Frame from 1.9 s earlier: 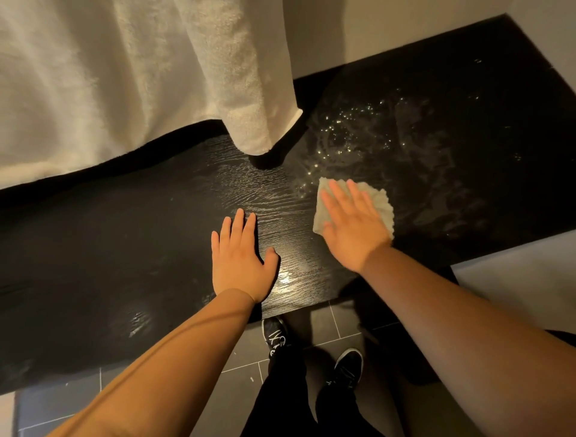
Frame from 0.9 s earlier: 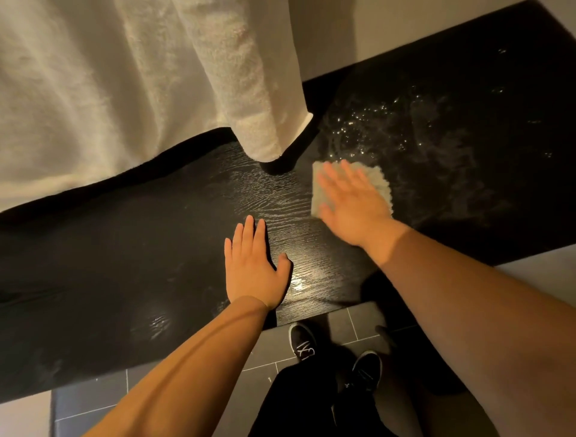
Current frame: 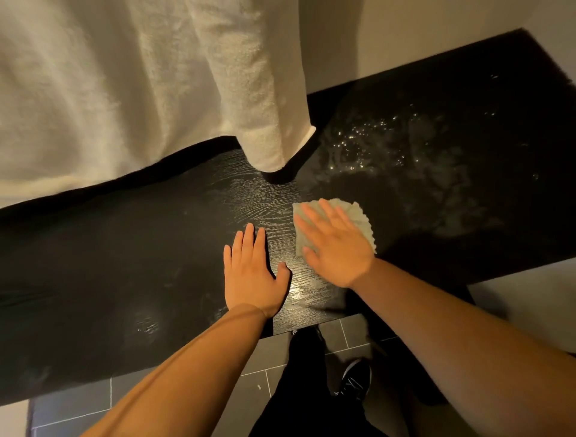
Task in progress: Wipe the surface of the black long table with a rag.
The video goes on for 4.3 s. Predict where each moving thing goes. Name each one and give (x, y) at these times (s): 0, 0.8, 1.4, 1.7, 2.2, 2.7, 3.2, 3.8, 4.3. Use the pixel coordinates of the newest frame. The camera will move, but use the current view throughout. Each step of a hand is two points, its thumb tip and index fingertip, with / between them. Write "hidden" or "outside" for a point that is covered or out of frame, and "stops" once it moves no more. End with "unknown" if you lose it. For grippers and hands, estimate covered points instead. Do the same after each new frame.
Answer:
small gray rag: (333, 229) (353, 181) (341, 168) (339, 174) (342, 180) (354, 196) (381, 190) (392, 145) (363, 141)
left hand: (282, 261)/(259, 228) (275, 210)/(258, 184) (274, 210)/(259, 185) (275, 210)/(259, 185) (275, 210)/(260, 184) (292, 214)/(289, 190) (330, 190)/(323, 163) (331, 189)/(323, 158) (332, 189)/(313, 152)
right hand: (307, 250)/(300, 217) (326, 191)/(330, 162) (310, 176)/(313, 151) (309, 187)/(309, 157) (315, 194)/(313, 160) (329, 206)/(325, 175) (356, 204)/(351, 173) (364, 153)/(366, 127) (337, 149)/(334, 123)

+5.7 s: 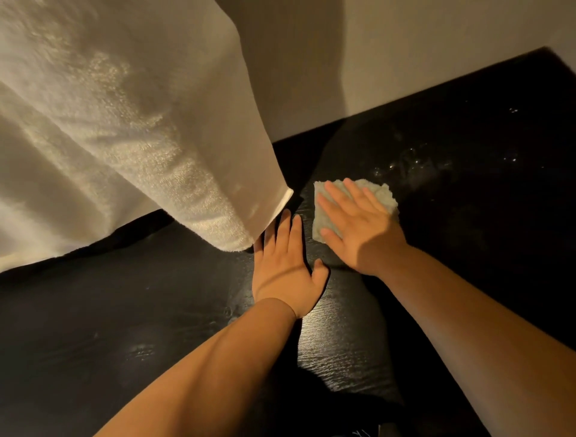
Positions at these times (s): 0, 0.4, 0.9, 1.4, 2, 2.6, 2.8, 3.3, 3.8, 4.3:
small gray rag: (355, 211) (364, 193) (390, 188) (413, 201) (413, 217) (390, 176) (419, 137) (424, 124) (425, 137) (447, 164)
left hand: (320, 257)/(294, 212) (319, 258)/(295, 214) (320, 258)/(296, 213) (319, 254)/(300, 215) (340, 211)/(330, 178) (342, 197)/(318, 155) (343, 196)/(318, 155) (342, 195)/(316, 154) (343, 196)/(317, 154) (343, 197)/(320, 156)
right hand: (325, 230)/(323, 198) (335, 205)/(338, 175) (358, 199)/(363, 168) (378, 211)/(389, 176) (377, 222)/(381, 185) (359, 191)/(353, 159) (386, 143)/(393, 111) (392, 128)/(397, 98) (393, 141)/(401, 109) (411, 171)/(420, 136)

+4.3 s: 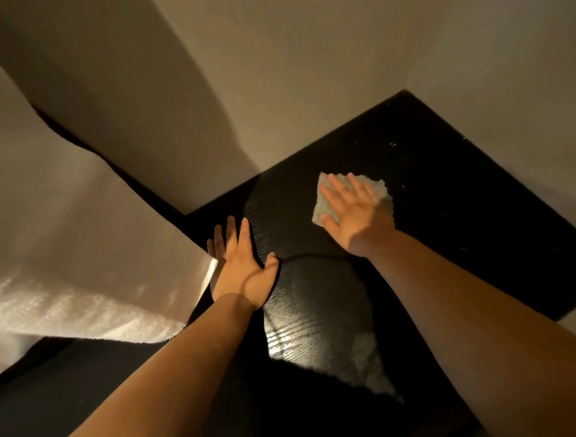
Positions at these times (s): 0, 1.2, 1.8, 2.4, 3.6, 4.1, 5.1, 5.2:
small gray rag: (352, 202) (411, 262) (426, 332) (428, 377) (485, 345) (467, 304) (467, 279) (475, 287)
left hand: (271, 250)/(243, 216) (276, 256)/(262, 227) (320, 356)/(296, 307) (329, 366)/(302, 317) (403, 280)/(383, 239) (400, 280)/(379, 237) stops
right hand: (324, 213)/(325, 181) (376, 273)/(383, 236) (386, 344)/(385, 298) (393, 397)/(384, 340) (450, 358)/(438, 315) (433, 315)/(425, 274) (434, 292)/(429, 252) (443, 299)/(435, 257)

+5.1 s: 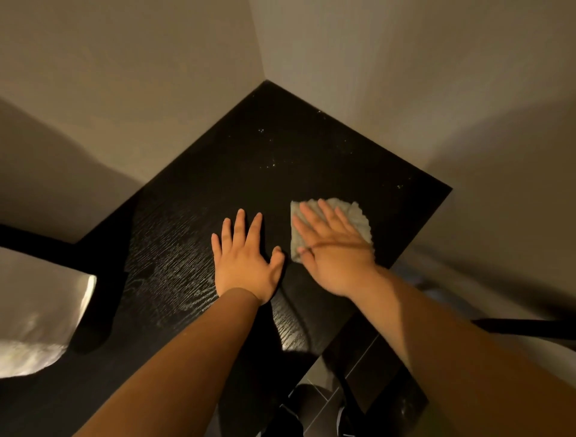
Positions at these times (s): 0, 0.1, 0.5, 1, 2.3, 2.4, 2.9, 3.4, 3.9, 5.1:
small gray rag: (330, 231) (339, 236) (379, 221) (367, 219) (330, 204) (340, 181) (306, 186) (286, 157) (268, 145) (216, 150)
left hand: (278, 245)/(257, 213) (277, 245)/(257, 213) (278, 244)/(258, 212) (276, 242)/(254, 212) (266, 228)/(235, 204) (265, 228)/(234, 204) (252, 214)/(234, 199) (223, 188)/(203, 166) (219, 187)/(200, 167) (214, 184)/(186, 167)
right hand: (304, 249)/(299, 217) (313, 253)/(306, 219) (348, 231)/(353, 199) (339, 231)/(338, 199) (304, 222)/(299, 189) (312, 195)/(311, 164) (281, 199)/(275, 170) (259, 172)/(258, 144) (246, 160)/(242, 135) (191, 159)/(187, 142)

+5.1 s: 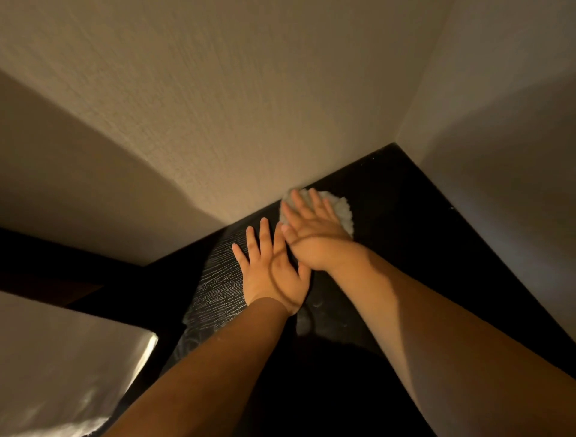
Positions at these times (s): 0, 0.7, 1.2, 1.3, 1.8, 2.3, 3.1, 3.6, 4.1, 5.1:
small gray rag: (316, 214) (361, 197) (383, 179) (390, 175) (395, 169) (402, 178) (461, 252) (407, 290) (394, 322) (431, 410)
left hand: (303, 255)/(277, 222) (305, 257)/(276, 221) (303, 253)/(278, 219) (304, 253)/(278, 219) (303, 251)/(278, 218) (302, 250)/(278, 218) (301, 250)/(278, 219) (301, 251)/(279, 219) (301, 251)/(278, 218) (320, 400)/(326, 345)
right hand: (287, 219)/(286, 194) (331, 205)/(334, 177) (352, 186)/(359, 159) (362, 178)/(376, 152) (362, 168)/(389, 147) (374, 180)/(390, 156) (428, 250)/(442, 219) (375, 307)/(372, 267) (359, 335)/(357, 293) (377, 416)/(403, 363)

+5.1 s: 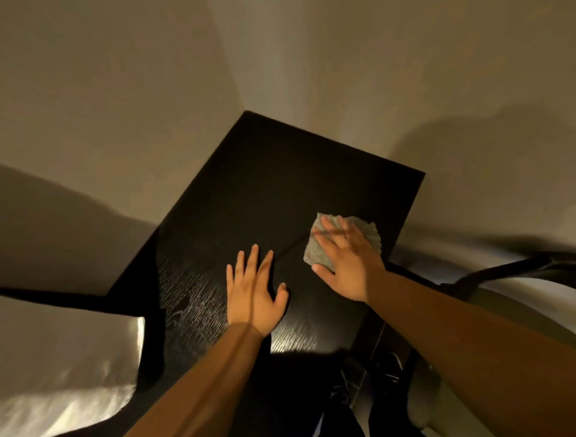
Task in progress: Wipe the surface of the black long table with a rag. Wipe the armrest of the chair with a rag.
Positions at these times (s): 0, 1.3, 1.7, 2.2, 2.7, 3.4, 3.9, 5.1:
small gray rag: (342, 242) (522, 399) (499, 436) (429, 407) (419, 388) (416, 396) (423, 380) (447, 317)
left hand: (282, 285)/(269, 255) (412, 384)/(412, 338) (405, 432)/(406, 383) (394, 419)/(399, 383) (376, 394)/(367, 368) (382, 389)/(378, 355) (385, 381)/(376, 350) (383, 345)/(374, 319)
right hand: (315, 266)/(318, 231) (536, 414)/(522, 396) outside/(492, 432) (426, 423)/(426, 389) (397, 403)/(416, 371) (395, 415)/(409, 378) (412, 394)/(424, 362) (436, 324)/(458, 306)

